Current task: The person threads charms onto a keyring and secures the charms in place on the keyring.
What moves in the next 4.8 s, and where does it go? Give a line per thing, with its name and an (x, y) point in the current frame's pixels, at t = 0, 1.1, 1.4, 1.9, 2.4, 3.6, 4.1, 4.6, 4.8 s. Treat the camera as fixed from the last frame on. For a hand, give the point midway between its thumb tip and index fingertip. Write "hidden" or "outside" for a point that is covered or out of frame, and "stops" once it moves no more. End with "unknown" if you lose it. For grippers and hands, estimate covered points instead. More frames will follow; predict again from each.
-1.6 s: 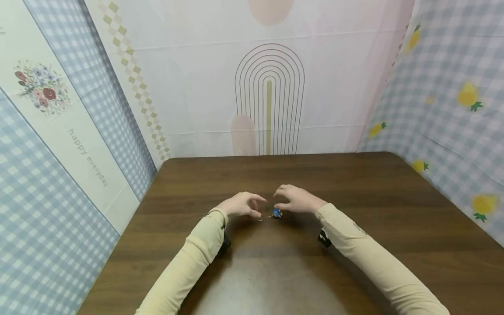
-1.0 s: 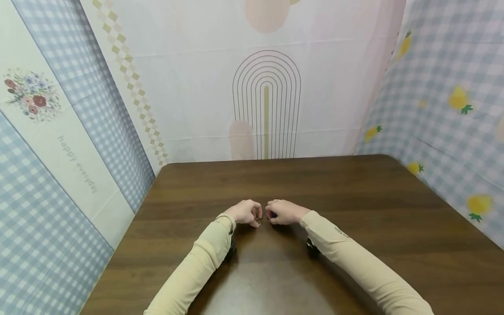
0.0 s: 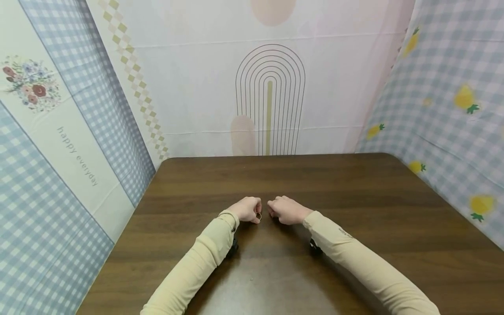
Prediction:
gold metal keyring: (260, 217) (265, 197) (267, 191) (268, 188) stops
small blue charm: hidden (279, 209) (279, 194) (279, 192) (276, 196) stops
left hand: (260, 218) (267, 196) (270, 189) stops
right hand: (275, 214) (276, 204) (277, 189) stops

